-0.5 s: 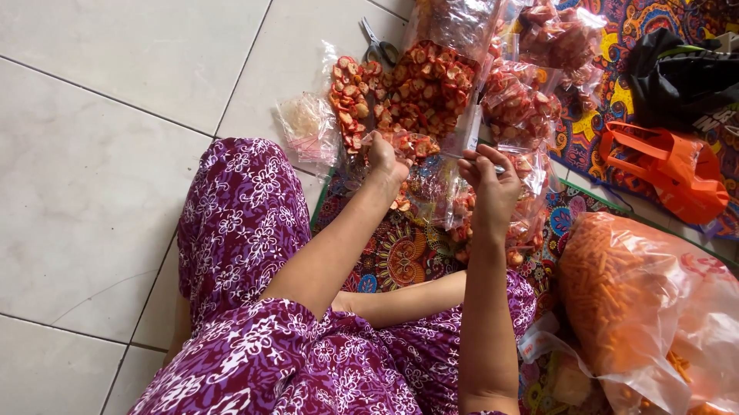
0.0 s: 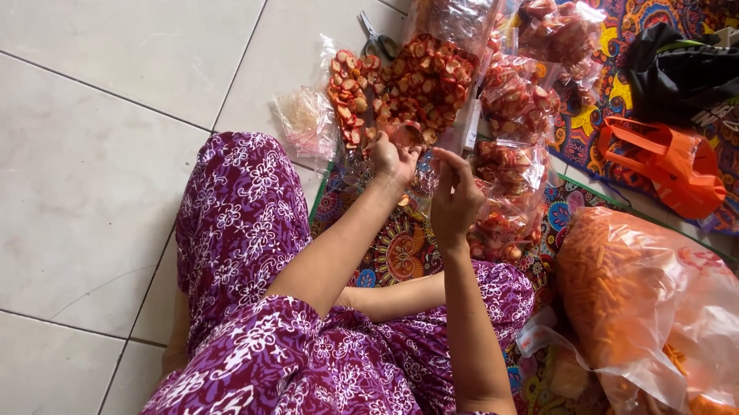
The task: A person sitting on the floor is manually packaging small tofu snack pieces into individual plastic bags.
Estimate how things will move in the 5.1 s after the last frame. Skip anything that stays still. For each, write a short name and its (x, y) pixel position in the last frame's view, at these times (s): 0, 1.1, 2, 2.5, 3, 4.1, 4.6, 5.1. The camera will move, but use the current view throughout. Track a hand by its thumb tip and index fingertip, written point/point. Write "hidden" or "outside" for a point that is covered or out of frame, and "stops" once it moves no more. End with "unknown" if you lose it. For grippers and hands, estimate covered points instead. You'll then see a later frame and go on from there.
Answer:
metal spoon: (430, 149) (438, 139) (447, 134) (443, 154) (428, 143) hidden (410, 191) (410, 191)
small clear plastic bag of tofu snacks: (402, 138) (372, 143) (381, 133) (397, 142) (396, 141) (399, 143) (410, 133) (420, 133)
left hand: (377, 132)/(397, 132) (353, 120)/(367, 133) (351, 113)/(381, 123) (366, 128)/(395, 128) (369, 133)/(400, 133) (387, 129)/(395, 131) (393, 125)/(399, 125) (412, 153)/(404, 107)
right hand: (446, 161)/(438, 150) (458, 137)/(462, 129) (468, 150)/(474, 144) (464, 154)/(465, 142) (441, 156)/(439, 141) (399, 152)/(404, 152) (422, 130)/(423, 127) (432, 128)/(433, 134)

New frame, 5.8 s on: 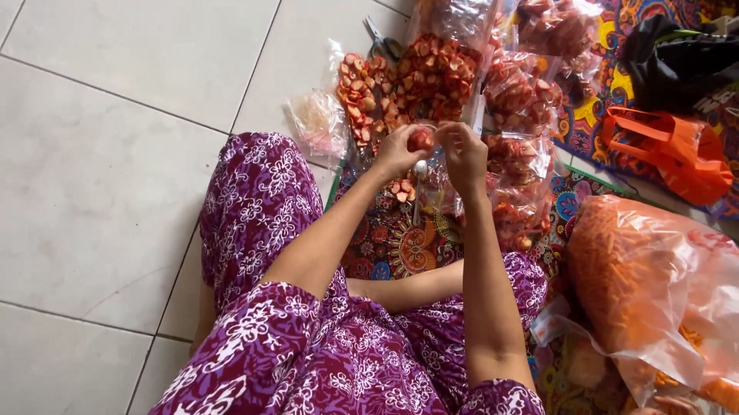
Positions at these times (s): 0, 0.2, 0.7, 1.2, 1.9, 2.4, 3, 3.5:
small clear plastic bag of tofu snacks: (423, 139) (425, 140) (431, 139) (419, 156) (410, 204) (393, 215) (402, 222) (411, 217)
left hand: (433, 160)/(430, 134) (438, 166)/(437, 136) (443, 139)/(434, 106) (425, 139)/(424, 139) (420, 202)/(416, 195) (397, 190)/(392, 189) (412, 206)/(406, 202) (416, 202)/(415, 199)
right hand: (438, 132)/(435, 131) (435, 136)/(436, 135) (438, 140)/(441, 134) (429, 148)/(431, 144) (423, 204)/(421, 201) (403, 224)/(404, 217) (415, 214)/(414, 207) (425, 214)/(424, 213)

